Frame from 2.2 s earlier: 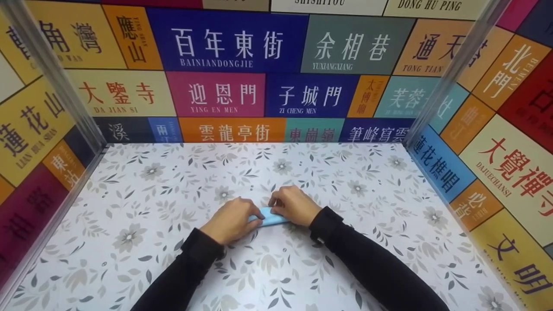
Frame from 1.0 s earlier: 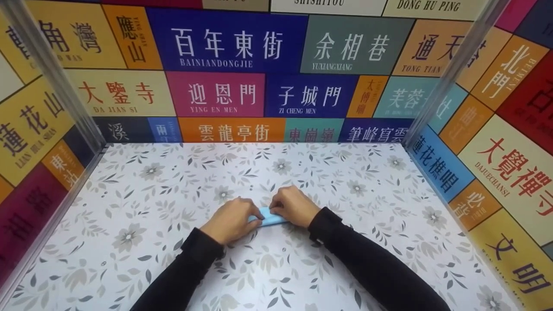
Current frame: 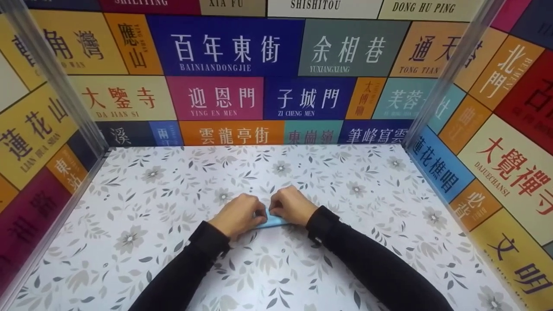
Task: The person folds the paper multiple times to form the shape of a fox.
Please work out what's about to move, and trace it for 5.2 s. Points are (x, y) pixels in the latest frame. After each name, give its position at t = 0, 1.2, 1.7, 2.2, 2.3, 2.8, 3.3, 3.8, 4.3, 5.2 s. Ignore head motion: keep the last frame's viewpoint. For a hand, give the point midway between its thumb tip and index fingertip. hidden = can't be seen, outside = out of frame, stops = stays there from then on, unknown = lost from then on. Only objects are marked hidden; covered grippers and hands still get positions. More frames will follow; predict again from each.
left hand: (270, 215) (273, 221) (272, 222) (267, 223) (266, 223) (259, 224) (255, 225) (254, 224) (256, 222) (270, 219)

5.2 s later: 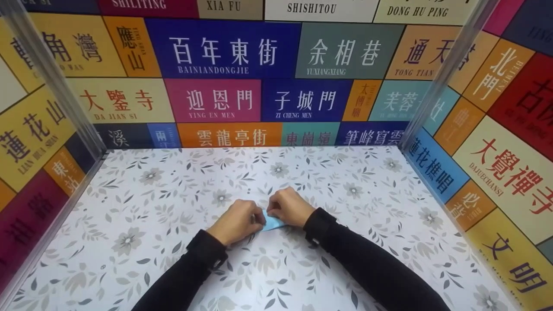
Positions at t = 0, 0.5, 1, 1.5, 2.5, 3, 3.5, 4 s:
right hand: (275, 209) (273, 208) (278, 209) (276, 218) (276, 222) (278, 222) (283, 221) (286, 220)

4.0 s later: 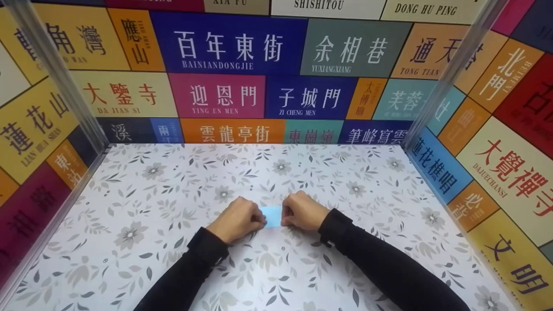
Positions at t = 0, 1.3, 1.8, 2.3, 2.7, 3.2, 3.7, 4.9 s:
right hand: (288, 217) (304, 216) (307, 211) (307, 198) (305, 202) (305, 202) (305, 201) (294, 212)

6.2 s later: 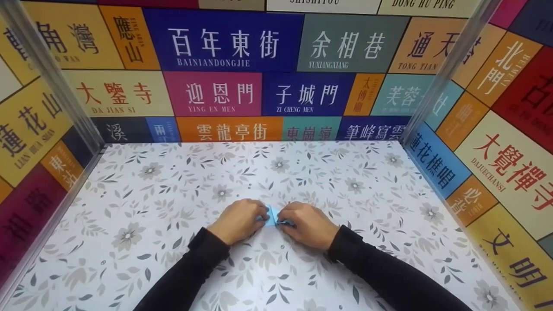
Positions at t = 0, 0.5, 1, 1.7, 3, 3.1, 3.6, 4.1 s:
light blue origami paper: (272, 216) (273, 215) (272, 215) (273, 218) (280, 225) stops
right hand: (285, 221) (283, 224) (284, 224) (285, 226) (289, 208) (290, 205) stops

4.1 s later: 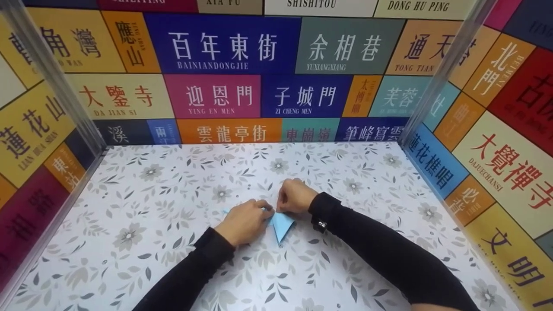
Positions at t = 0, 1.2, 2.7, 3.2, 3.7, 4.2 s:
light blue origami paper: (279, 224) (278, 225) (278, 225) (278, 226) (266, 219) (266, 218)
left hand: (276, 212) (275, 211) (275, 212) (274, 211) (249, 205) (244, 205)

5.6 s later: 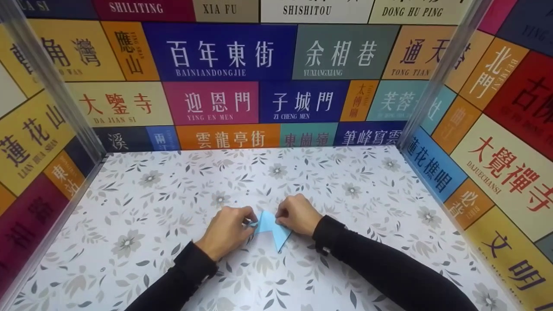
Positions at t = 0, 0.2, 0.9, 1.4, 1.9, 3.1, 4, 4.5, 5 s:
left hand: (260, 220) (264, 224) (270, 232) (274, 236) (273, 239) (275, 236) (268, 210) (266, 213) (260, 217)

